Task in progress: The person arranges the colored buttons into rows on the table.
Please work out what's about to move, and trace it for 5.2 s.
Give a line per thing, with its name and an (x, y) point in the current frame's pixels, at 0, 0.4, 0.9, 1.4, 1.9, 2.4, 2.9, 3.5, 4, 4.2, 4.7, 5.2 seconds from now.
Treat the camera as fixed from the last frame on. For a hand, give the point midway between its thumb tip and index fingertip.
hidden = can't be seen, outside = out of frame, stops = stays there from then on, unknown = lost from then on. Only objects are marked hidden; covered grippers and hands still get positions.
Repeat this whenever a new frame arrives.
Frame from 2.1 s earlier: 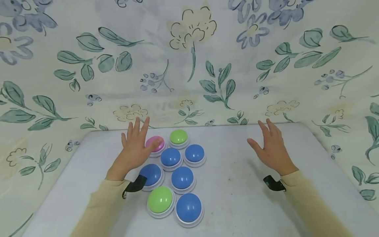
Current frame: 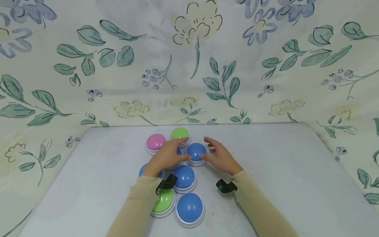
blue button with white base: (197, 153) (196, 154) (197, 154) (196, 153) (198, 152) (201, 149) (209, 147) (226, 145) (242, 146) (248, 146) (260, 144) (260, 143)
left hand: (181, 147) (182, 150) (182, 152) (183, 151) (183, 150) (186, 148) (193, 146) (211, 144) (225, 144) (232, 144) (243, 142) (245, 142)
right hand: (193, 146) (191, 150) (191, 152) (191, 152) (191, 151) (194, 149) (202, 146) (218, 144) (233, 145) (240, 145) (251, 143) (252, 144)

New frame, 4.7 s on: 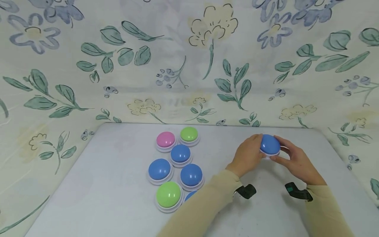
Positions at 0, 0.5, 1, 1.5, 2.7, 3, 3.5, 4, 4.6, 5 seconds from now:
left hand: (253, 144) (254, 144) (255, 145) (255, 147) (237, 138) (228, 137) (208, 134) (190, 127) (182, 126) (177, 128)
right hand: (260, 146) (261, 146) (263, 146) (262, 148) (262, 143) (255, 143) (238, 141) (218, 141) (199, 137) (189, 135)

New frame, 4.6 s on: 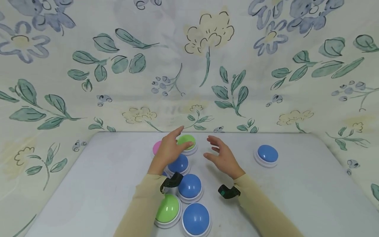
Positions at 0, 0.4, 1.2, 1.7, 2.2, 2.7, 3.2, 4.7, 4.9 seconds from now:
green button with white base: (187, 144) (187, 144) (187, 143) (187, 143) (187, 141) (189, 139) (195, 139) (216, 148) (221, 149)
left hand: (179, 134) (174, 136) (173, 142) (174, 143) (176, 144) (176, 139) (180, 139) (201, 148) (206, 149)
right hand: (196, 145) (186, 143) (181, 142) (180, 143) (179, 141) (183, 139) (187, 139) (208, 148) (213, 149)

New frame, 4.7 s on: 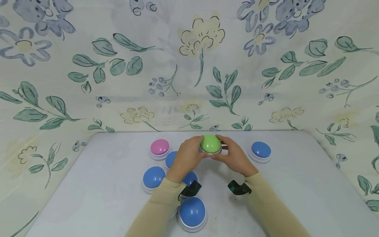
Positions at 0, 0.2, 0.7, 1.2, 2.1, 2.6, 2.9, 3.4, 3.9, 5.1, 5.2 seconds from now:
green button with white base: (211, 145) (215, 146) (223, 145) (228, 147) (234, 149) (237, 150) stops
left hand: (197, 145) (202, 146) (209, 146) (213, 148) (220, 151) (224, 152) (225, 152) (224, 150) (204, 142) (167, 143) (166, 144)
right hand: (203, 145) (208, 146) (215, 145) (219, 146) (226, 149) (229, 149) (229, 149) (229, 148) (222, 145) (186, 148) (184, 149)

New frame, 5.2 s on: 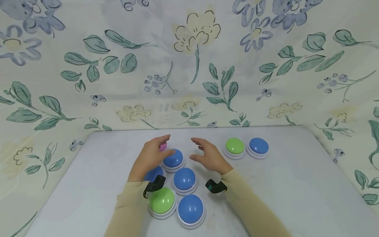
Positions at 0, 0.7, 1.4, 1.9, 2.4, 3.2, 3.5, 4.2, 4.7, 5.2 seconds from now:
blue button with white base: (173, 160) (173, 160) (173, 159) (173, 159) (174, 157) (181, 152) (187, 151) (197, 148) (203, 147) (208, 147)
left hand: (163, 142) (161, 151) (161, 156) (162, 158) (163, 155) (169, 150) (174, 149) (185, 147) (191, 147) (196, 148)
right hand: (181, 147) (169, 152) (167, 156) (167, 156) (168, 154) (175, 150) (180, 150) (189, 146) (195, 145) (200, 145)

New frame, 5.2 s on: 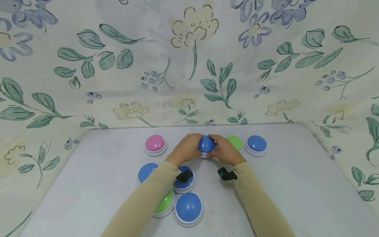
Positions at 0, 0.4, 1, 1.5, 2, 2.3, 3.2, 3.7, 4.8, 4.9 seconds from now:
left hand: (194, 146) (197, 147) (199, 147) (198, 146) (191, 141) (180, 141) (153, 138) (147, 137) (143, 139) (143, 139)
right hand: (198, 143) (200, 144) (202, 144) (203, 144) (202, 143) (200, 142) (177, 141) (165, 139) (150, 138) (150, 139)

